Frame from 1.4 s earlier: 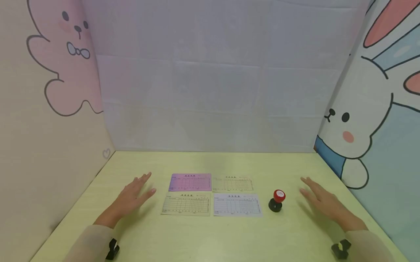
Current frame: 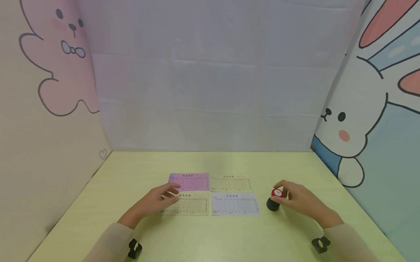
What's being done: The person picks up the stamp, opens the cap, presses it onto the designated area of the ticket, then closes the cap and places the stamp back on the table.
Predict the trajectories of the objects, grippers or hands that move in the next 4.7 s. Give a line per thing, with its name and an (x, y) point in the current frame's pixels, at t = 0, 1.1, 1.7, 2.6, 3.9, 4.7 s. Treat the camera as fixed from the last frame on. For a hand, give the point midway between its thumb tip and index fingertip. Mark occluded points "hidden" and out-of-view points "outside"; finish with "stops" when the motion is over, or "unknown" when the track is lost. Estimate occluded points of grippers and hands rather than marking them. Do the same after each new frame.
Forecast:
red-handled stamp: (275, 198) (271, 197) (257, 195) (241, 197) (238, 199) (237, 197)
round black stamp cap: (272, 207) (265, 205) (246, 198) (228, 199) (225, 198) (224, 198)
left hand: (179, 192) (203, 198) (211, 199) (226, 199) stops
right hand: (272, 194) (268, 194) (259, 196) (244, 199) (240, 200) (239, 200)

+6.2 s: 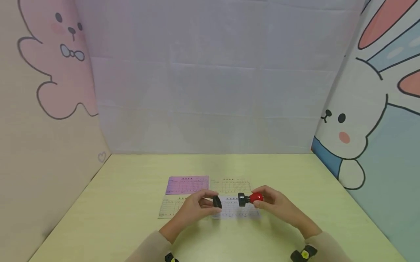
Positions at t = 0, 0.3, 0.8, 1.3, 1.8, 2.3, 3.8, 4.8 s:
red-handled stamp: (250, 199) (253, 197) (259, 196) (265, 193) (271, 188) (275, 188) (275, 188) (270, 187)
round black stamp cap: (217, 202) (223, 204) (233, 204) (242, 205) (260, 207) (267, 209) (271, 213) (269, 213)
left hand: (217, 203) (224, 205) (233, 205) (242, 206) (260, 208) (268, 208) (269, 214) (228, 189)
right hand: (252, 198) (255, 196) (261, 195) (266, 192) (274, 188) (277, 187) (277, 187) (272, 186)

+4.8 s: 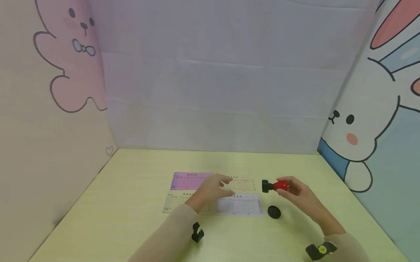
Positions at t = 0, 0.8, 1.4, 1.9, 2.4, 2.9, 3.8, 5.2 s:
red-handled stamp: (274, 186) (272, 188) (270, 190) (263, 189) (254, 187) (248, 186) (229, 182) (206, 177)
left hand: (232, 187) (182, 174) (176, 178) stops
right hand: (276, 185) (274, 186) (272, 188) (262, 186) (253, 186) (247, 184) (227, 180) (201, 173)

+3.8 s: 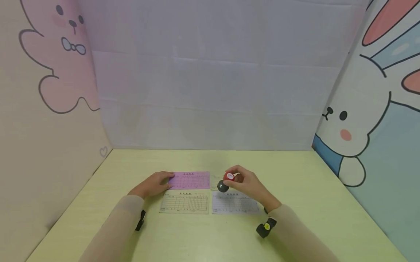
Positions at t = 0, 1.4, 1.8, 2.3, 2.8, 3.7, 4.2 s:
red-handled stamp: (226, 181) (203, 177) (201, 177) stops
right hand: (224, 179) (198, 173) stops

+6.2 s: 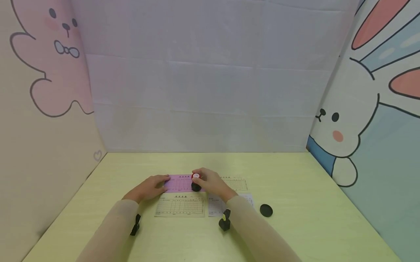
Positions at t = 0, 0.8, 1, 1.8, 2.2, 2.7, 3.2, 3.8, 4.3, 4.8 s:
red-handled stamp: (196, 181) (196, 181) (195, 181) (196, 182) (196, 181) (200, 178) (207, 174) (218, 172) (223, 172) (228, 172)
right hand: (191, 176) (191, 175) (191, 175) (191, 174) (192, 173) (197, 170) (204, 166) (215, 164) (221, 165) (226, 165)

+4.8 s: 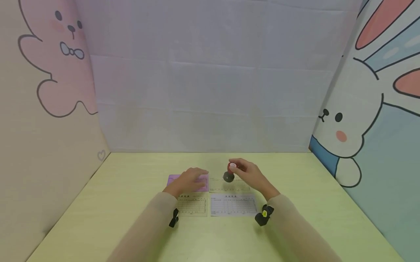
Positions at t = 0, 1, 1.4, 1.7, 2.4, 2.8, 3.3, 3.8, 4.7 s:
red-handled stamp: (230, 172) (235, 175) (238, 175) (241, 179) (245, 182) stops
left hand: (206, 178) (212, 183) stops
right hand: (228, 165) (233, 168) (236, 168) (238, 171) (242, 175) stops

